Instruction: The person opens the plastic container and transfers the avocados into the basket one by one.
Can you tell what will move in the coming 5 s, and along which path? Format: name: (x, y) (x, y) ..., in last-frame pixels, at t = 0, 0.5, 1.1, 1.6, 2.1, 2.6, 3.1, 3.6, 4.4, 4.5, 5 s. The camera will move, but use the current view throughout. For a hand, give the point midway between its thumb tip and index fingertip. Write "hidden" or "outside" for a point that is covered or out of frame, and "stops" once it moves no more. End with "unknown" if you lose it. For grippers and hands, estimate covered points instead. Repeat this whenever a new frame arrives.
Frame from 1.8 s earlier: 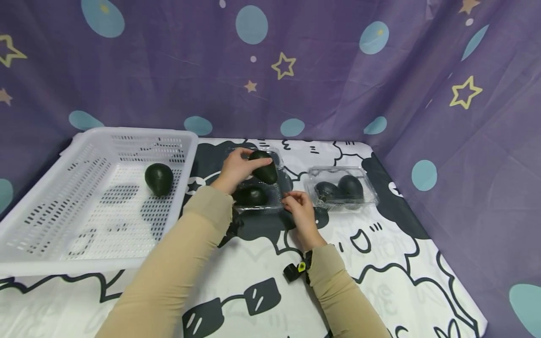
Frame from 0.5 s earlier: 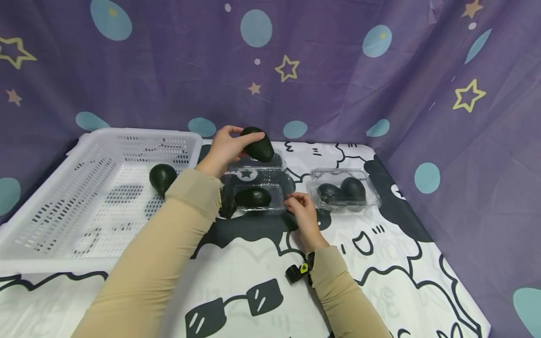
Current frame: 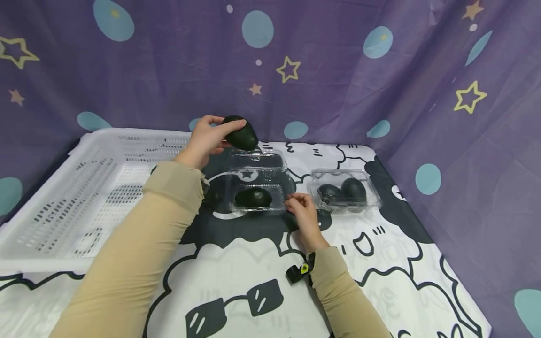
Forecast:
dark green avocado: (241, 133) (212, 129) (188, 132) (171, 140) (162, 149) (151, 156) (143, 163) (140, 169) (140, 183) (140, 183) (141, 188)
left hand: (227, 120) (196, 116) (172, 120) (159, 129) (153, 137) (144, 143) (137, 151) (135, 158) (136, 174) (136, 176) (140, 181)

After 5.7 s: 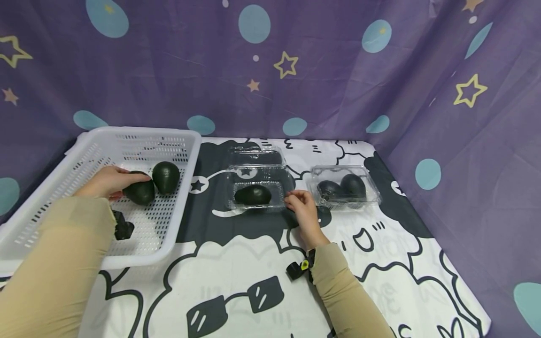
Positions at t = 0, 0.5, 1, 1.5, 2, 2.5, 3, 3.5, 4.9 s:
left hand: (136, 182) (129, 170) (129, 153) (140, 142) (150, 131) (164, 128) (185, 131) (203, 136) (238, 162)

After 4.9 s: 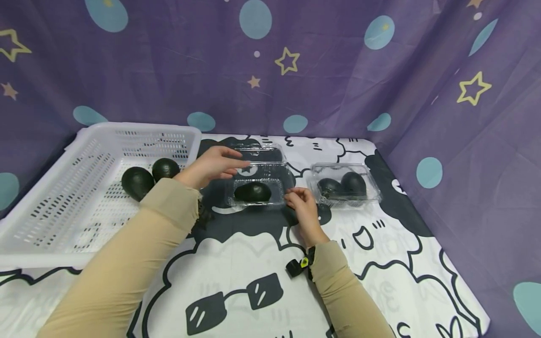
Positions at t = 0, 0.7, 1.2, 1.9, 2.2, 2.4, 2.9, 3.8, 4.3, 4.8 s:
dark green avocado: (253, 192) (253, 192) (253, 192) (257, 192) (260, 190) (262, 190) (265, 188) (265, 182) (263, 175) (263, 169)
left hand: (239, 160) (250, 171) (255, 178) (261, 188) (262, 189) (264, 189) (267, 187) (267, 180) (266, 172) (264, 160)

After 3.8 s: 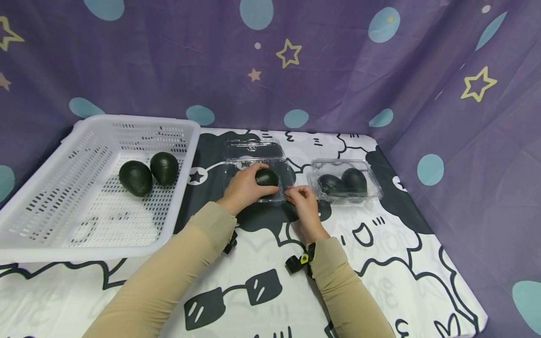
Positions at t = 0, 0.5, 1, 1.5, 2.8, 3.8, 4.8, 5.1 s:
dark green avocado: (265, 178) (263, 171) (263, 165) (264, 153) (239, 132) (194, 124) (152, 142) (149, 149)
left hand: (267, 176) (266, 168) (264, 155) (262, 143) (239, 124) (195, 112) (155, 131) (153, 142)

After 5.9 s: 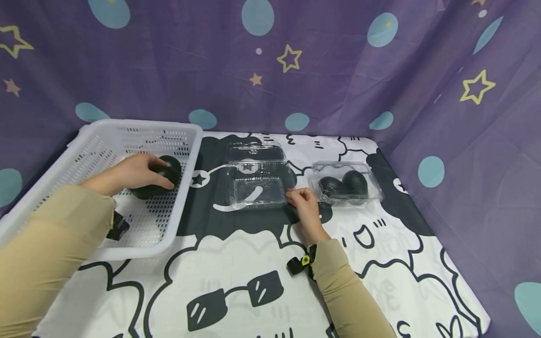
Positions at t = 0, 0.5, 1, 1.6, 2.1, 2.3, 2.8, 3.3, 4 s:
dark green avocado: (156, 180) (159, 184) (158, 187) (158, 191) (158, 194) stops
left hand: (163, 175) (163, 177) (164, 180) (164, 185) (166, 185) (166, 186) (168, 181) (175, 169) (195, 150)
right hand: (284, 194) (284, 194) (284, 194) (284, 191) (284, 188) (285, 186) (290, 181) (303, 175) (330, 167)

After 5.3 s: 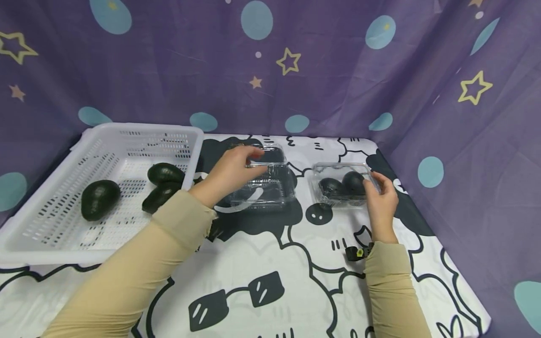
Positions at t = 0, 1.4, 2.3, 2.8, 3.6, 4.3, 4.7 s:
left hand: (260, 160) (305, 177) (317, 186) (318, 189) (320, 192) (327, 187) (333, 187)
right hand: (363, 176) (368, 187) (363, 191) stops

